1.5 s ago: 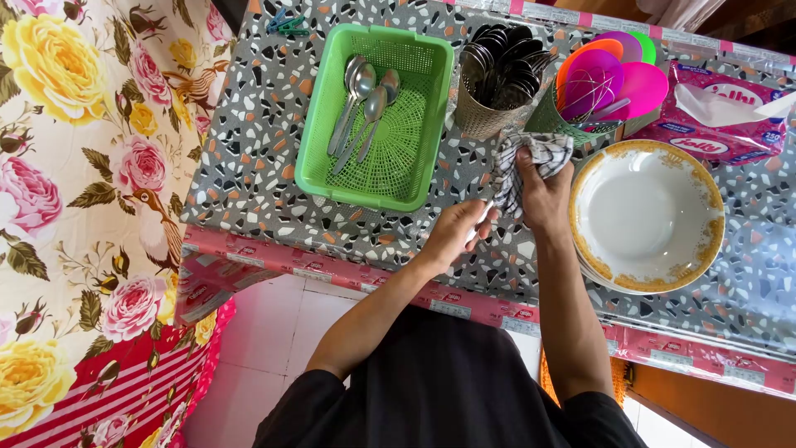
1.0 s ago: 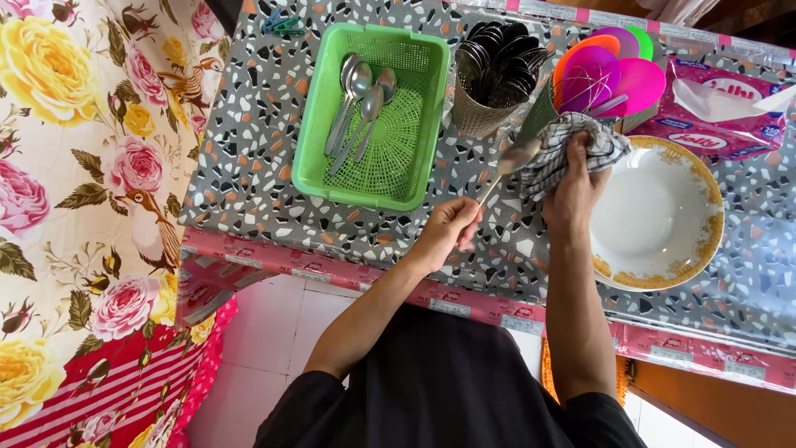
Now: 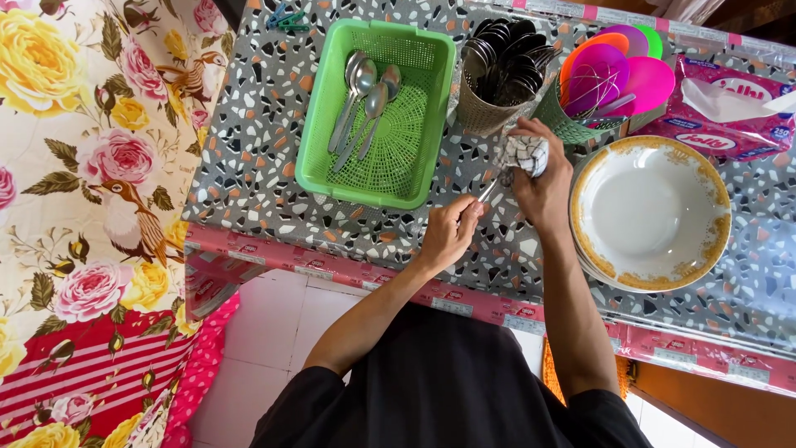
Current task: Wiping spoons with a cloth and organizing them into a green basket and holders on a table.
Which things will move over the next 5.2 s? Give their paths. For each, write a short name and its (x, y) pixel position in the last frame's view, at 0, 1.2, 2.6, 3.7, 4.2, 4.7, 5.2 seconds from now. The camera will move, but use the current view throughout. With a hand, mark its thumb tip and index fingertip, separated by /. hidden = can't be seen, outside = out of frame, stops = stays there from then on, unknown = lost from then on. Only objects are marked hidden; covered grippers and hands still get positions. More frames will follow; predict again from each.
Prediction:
checkered cloth: (524, 156) (521, 167) (499, 210) (510, 211) (510, 212) (511, 206) (496, 193)
metal spoon: (493, 185) (518, 166) (488, 84) (478, 69) (473, 78) hidden hidden
left hand: (478, 203)/(482, 216) (482, 211)/(487, 229) (498, 84)/(493, 79) (486, 67)/(476, 41) (466, 97)/(451, 62) (445, 113)/(437, 92) (418, 122)/(406, 103)
right hand: (525, 169)/(510, 136) (519, 148)/(518, 155) (487, 210)/(484, 205) (497, 211)/(499, 215) (499, 209)/(504, 220) (498, 196)/(501, 215) (482, 183)/(488, 199)

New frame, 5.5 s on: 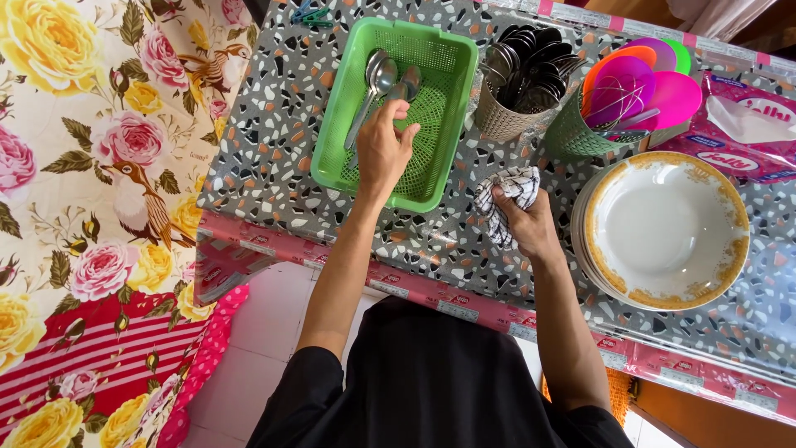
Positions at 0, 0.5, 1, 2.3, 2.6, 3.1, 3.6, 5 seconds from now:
checkered cloth: (506, 199) (491, 201) (493, 203) (527, 199) (538, 191) (532, 179) (542, 172) (555, 157)
metal spoon: (364, 101) (365, 105) (368, 104) (503, 180) (514, 196) (505, 206) stops
left hand: (417, 124)/(405, 107) (372, 113)/(369, 108) (368, 117)/(368, 117) (495, 201)/(500, 195) (503, 213)/(510, 210) (503, 206)/(503, 204) (507, 205)/(506, 201) (506, 213)/(508, 207)
right hand: (492, 188)/(498, 205) (479, 192)/(481, 204) (482, 193)/(484, 207) (546, 192)/(529, 177) (523, 175)/(525, 179) (521, 161)/(522, 169) (516, 160)/(520, 165) (541, 158)/(540, 157)

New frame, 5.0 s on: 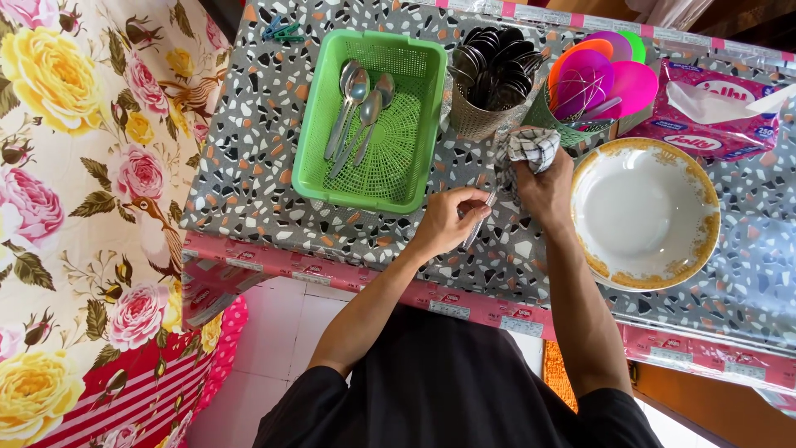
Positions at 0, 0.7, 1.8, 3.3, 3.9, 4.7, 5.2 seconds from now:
checkered cloth: (529, 149) (515, 167) (497, 188) (490, 186) (496, 188) (497, 193) (500, 201)
metal spoon: (490, 203) (502, 166) (488, 150) (494, 154) (496, 165) (496, 158) (495, 150)
left hand: (487, 208)/(489, 202) (476, 200)/(481, 193) (501, 144)/(494, 147) (498, 149)/(492, 149) (500, 159)/(492, 162) (500, 149)/(495, 158) (496, 144)/(495, 147)
right hand: (515, 151)/(514, 150) (491, 150)/(499, 155) (484, 195)/(489, 208) (477, 196)/(478, 200) (478, 198)/(482, 202) (488, 200)/(490, 213) (490, 204)/(495, 218)

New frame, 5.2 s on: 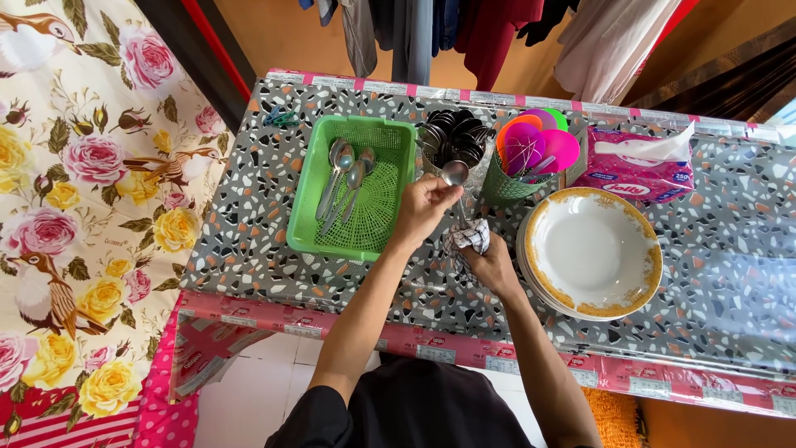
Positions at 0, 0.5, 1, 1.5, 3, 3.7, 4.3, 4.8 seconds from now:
checkered cloth: (468, 239) (477, 245) (480, 242) (474, 243) (437, 237) (428, 238) (430, 242) (433, 243)
metal spoon: (459, 197) (441, 149) (446, 145) (431, 145) hidden hidden hidden hidden
left hand: (459, 191)/(458, 194) (441, 143)/(442, 142) (441, 144)/(439, 142) (425, 156)/(415, 147) (358, 181)/(348, 172) (338, 205)/(337, 203) (332, 204)/(333, 208) (336, 210)/(332, 207)
right hand: (460, 243)/(465, 254) (471, 250)/(473, 260) (471, 249)/(473, 258) (466, 247)/(468, 257) (425, 235)/(426, 242) (418, 239)/(419, 246) (422, 241)/(419, 245) (425, 239)/(421, 246)

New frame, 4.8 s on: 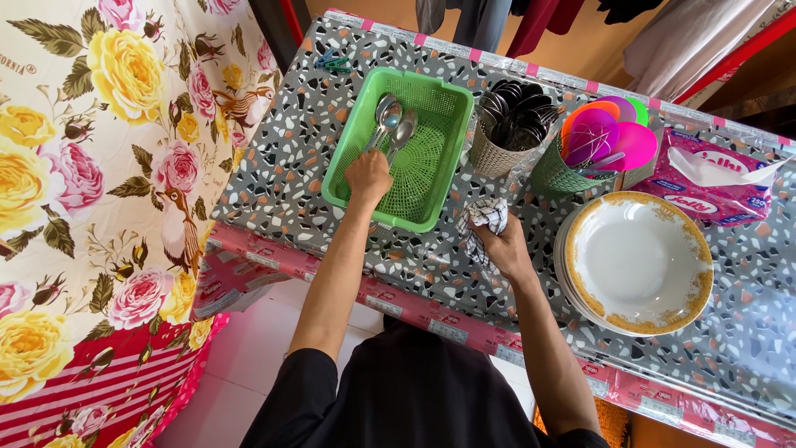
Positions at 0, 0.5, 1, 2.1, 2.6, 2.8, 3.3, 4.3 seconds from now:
checkered cloth: (483, 224) (492, 229) (508, 221) (546, 201) (553, 192) (555, 190) (564, 182) (543, 197)
metal spoon: (392, 151) (402, 141) (492, 176) (515, 224) (514, 227) (515, 226) stops
left hand: (380, 172)/(376, 167) (391, 162)/(389, 151) (471, 198)/(477, 191) (503, 239)/(504, 234) (504, 239)/(504, 233) (504, 240)/(505, 234) (508, 237)/(510, 232) (508, 234)/(506, 228)
right hand: (475, 219)/(470, 225) (488, 219)/(484, 224) (510, 217)/(516, 204) (535, 185)/(531, 194) (537, 189)/(540, 200) (543, 180)/(542, 190) (547, 180)/(548, 182) (521, 188)/(525, 194)

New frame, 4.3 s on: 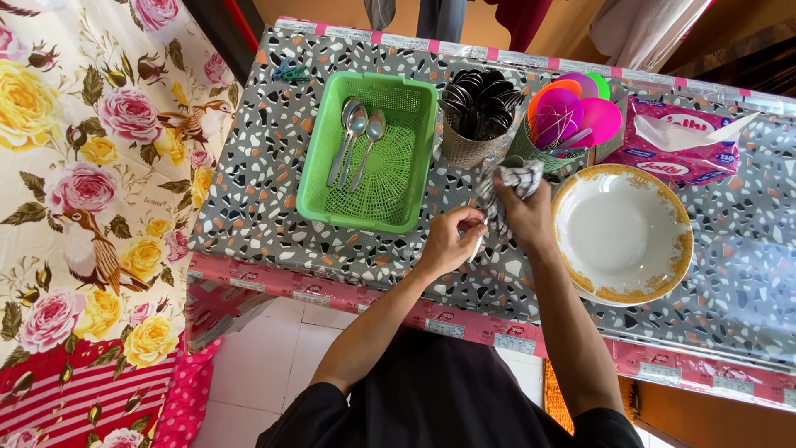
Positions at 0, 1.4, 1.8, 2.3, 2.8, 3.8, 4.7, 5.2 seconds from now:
checkered cloth: (511, 187) (531, 183) (511, 202) (496, 220) (506, 216) (505, 213) (508, 231) (509, 233)
metal spoon: (490, 212) (505, 201) (506, 185) (493, 185) (500, 187) (499, 192) (473, 119) (469, 106)
left hand: (485, 226)/(483, 220) (483, 234)/(480, 223) (468, 212)/(463, 195) (499, 179)/(492, 180) (506, 178)/(497, 185) (504, 186)/(494, 190) (475, 109)/(472, 111) (474, 97)/(468, 98)
right hand: (489, 180)/(494, 186) (518, 164)/(525, 170) (494, 191)/(498, 208) (484, 223)/(487, 235) (491, 220)/(496, 233) (492, 218)/(496, 227) (497, 235)/(507, 246) (498, 235)/(504, 245)

